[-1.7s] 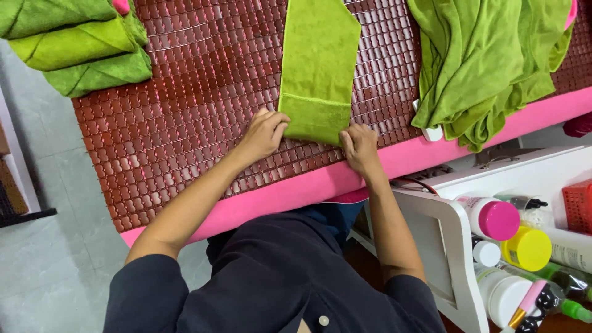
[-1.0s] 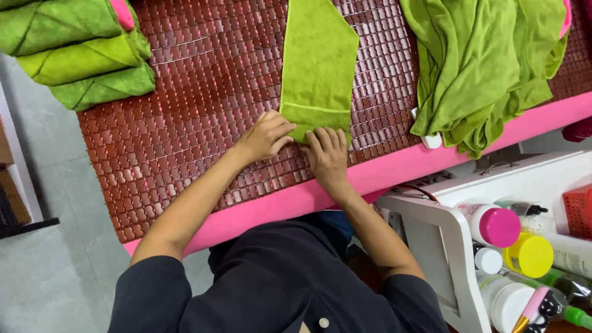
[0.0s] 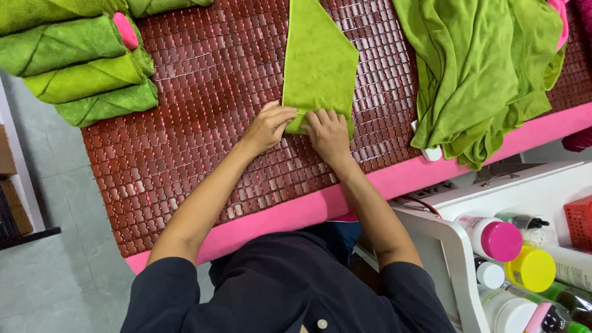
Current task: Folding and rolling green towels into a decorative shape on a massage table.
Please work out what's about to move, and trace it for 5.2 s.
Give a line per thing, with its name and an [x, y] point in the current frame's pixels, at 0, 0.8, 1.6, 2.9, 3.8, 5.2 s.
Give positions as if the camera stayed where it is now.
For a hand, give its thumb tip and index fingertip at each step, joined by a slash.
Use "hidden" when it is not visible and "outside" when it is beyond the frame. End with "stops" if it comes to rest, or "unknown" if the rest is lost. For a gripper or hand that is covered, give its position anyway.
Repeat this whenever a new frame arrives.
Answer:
green towel: [319, 74] [317, 92] [316, 74] [297, 92] [294, 83] [232, 168]
left hand: [292, 120]/[298, 114] [291, 135]/[294, 123] [293, 112]/[298, 96] [290, 127]/[293, 104] [285, 91]/[288, 74] [254, 161]/[253, 135]
right hand: [301, 124]/[309, 116] [294, 142]/[307, 132] [303, 104]/[317, 103] [303, 101]/[316, 108] [297, 70]/[310, 75] [277, 151]/[282, 142]

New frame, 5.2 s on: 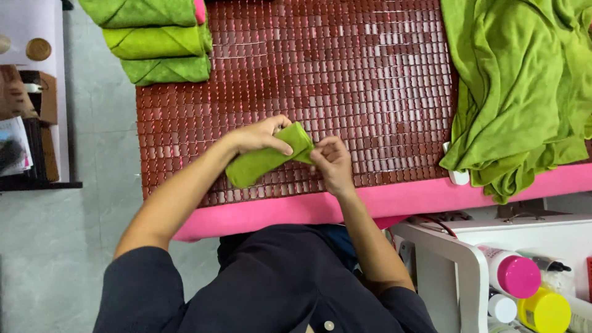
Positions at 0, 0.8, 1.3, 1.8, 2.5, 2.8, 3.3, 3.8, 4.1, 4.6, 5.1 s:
green towel: [268, 157] [270, 142] [277, 135] [278, 134] [278, 137] [279, 138] [279, 135] [271, 136] [274, 135] [269, 134] [269, 143]
left hand: [291, 154]/[293, 131] [283, 158]/[287, 127] [283, 147]/[297, 112] [280, 144]/[297, 125] [280, 145]/[289, 132] [282, 146]/[286, 135] [284, 145]/[284, 133] [283, 139]/[287, 132] [288, 144]/[296, 116] [292, 143]/[298, 104] [296, 136]/[290, 124]
right hand: [312, 150]/[319, 143] [296, 152]/[298, 148] [292, 145]/[295, 137] [291, 147]/[294, 141] [295, 149]/[294, 147] [294, 137]/[289, 133] [293, 126]/[301, 129] [282, 134]/[288, 131] [285, 130]/[288, 138] [287, 121]/[287, 131] [285, 136]/[291, 122]

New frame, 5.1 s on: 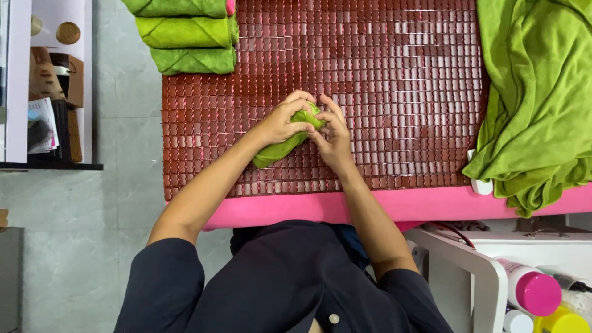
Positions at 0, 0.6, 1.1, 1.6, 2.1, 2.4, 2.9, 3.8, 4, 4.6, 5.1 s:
green towel: [289, 136] [299, 121] [317, 132] [322, 133] [322, 136] [323, 120] [317, 146] [320, 143] [318, 141] [313, 137] [300, 44]
left hand: [317, 131]/[311, 117] [296, 103]/[286, 112] [306, 161]/[311, 109] [302, 158]/[314, 111] [313, 143]/[310, 118] [322, 101]/[305, 87] [315, 162]/[309, 130] [289, 157]/[304, 129] [290, 148]/[291, 116] [278, 127]/[277, 101] [265, 110]/[252, 98]
right hand: [306, 129]/[313, 116] [290, 163]/[314, 110] [315, 161]/[324, 111] [335, 158]/[335, 114] [329, 137]/[336, 119] [324, 95]/[339, 87] [321, 159]/[335, 134] [343, 161]/[341, 130] [348, 146]/[353, 125] [330, 158]/[341, 122] [319, 64]/[326, 40]

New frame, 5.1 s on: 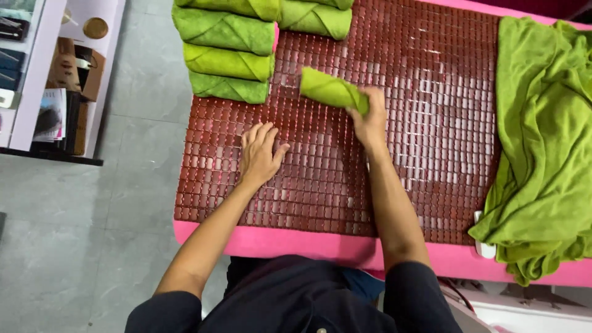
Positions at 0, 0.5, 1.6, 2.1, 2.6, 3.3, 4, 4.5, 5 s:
green towel: [333, 91] [315, 43] stops
green towel: hidden hidden hidden [569, 186] [451, 138] [403, 260] [439, 45] [460, 73] [413, 103]
left hand: [288, 145]/[277, 131] [287, 143]/[277, 127] [292, 143]/[282, 128] [293, 146]/[283, 132] [406, 207]/[417, 183] [291, 298]/[334, 303] unknown
right hand: [345, 109]/[357, 90] [332, 59]/[372, 36] [450, 172]/[450, 172] [552, 225]/[557, 237] [432, 192]/[431, 193] outside outside [522, 153]/[513, 148] [434, 211]/[429, 201]

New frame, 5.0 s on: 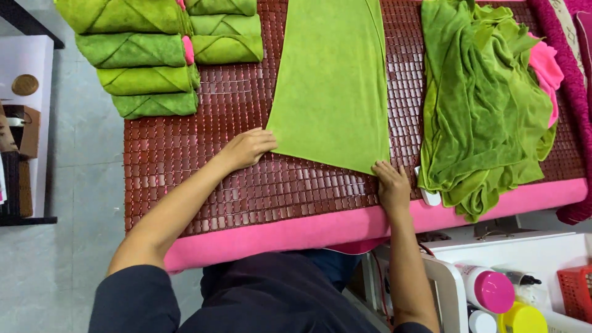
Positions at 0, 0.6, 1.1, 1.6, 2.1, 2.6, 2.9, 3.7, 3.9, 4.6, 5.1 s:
green towel: [331, 83] [325, 101] [322, 98] [327, 95] [319, 89] [327, 114] [327, 116] [318, 125] [316, 131] [304, 110] [307, 93]
left hand: [267, 147]/[280, 145] [290, 168]/[285, 150] [300, 161]/[292, 131] [301, 163]/[294, 130] [294, 187]/[286, 161] [271, 198]/[274, 193] [268, 195]/[273, 192] [304, 217]/[298, 186] [294, 227]/[284, 193] [241, 224]/[238, 223] [230, 217]/[227, 223]
right hand: [379, 175]/[371, 167] [354, 149]/[353, 143] [356, 32]/[364, 25] [354, 26]/[371, 17] [327, 176]/[349, 151] [352, 219]/[353, 214] [354, 214]/[355, 214] [357, 242]/[353, 235] [360, 243]/[358, 238] [360, 146]/[361, 149] [264, 97]/[267, 95]

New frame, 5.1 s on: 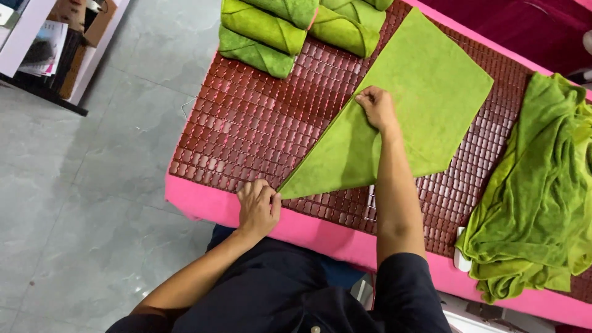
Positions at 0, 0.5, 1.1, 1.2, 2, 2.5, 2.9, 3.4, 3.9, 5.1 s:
green towel: [407, 116] [405, 115] [404, 121] [408, 122] [411, 124] [413, 120] [410, 123] [405, 127] [405, 128] [341, 168]
left hand: [278, 196]/[272, 200] [278, 197]/[270, 202] [276, 196]/[267, 201] [275, 197]/[265, 203] [343, 186]/[342, 156] [385, 142]/[375, 109] [342, 197]/[336, 164] [279, 202]/[288, 193] [280, 193]/[287, 191] [262, 142]/[259, 134]
right hand: [355, 97]/[359, 98] [353, 101]/[358, 102] [334, 118]/[349, 100] [336, 116]/[352, 98] [420, 164]/[440, 158] [399, 160]/[423, 151] [398, 161]/[423, 151] [426, 182]/[426, 173] [433, 180]/[428, 173] [364, 170]/[361, 166]

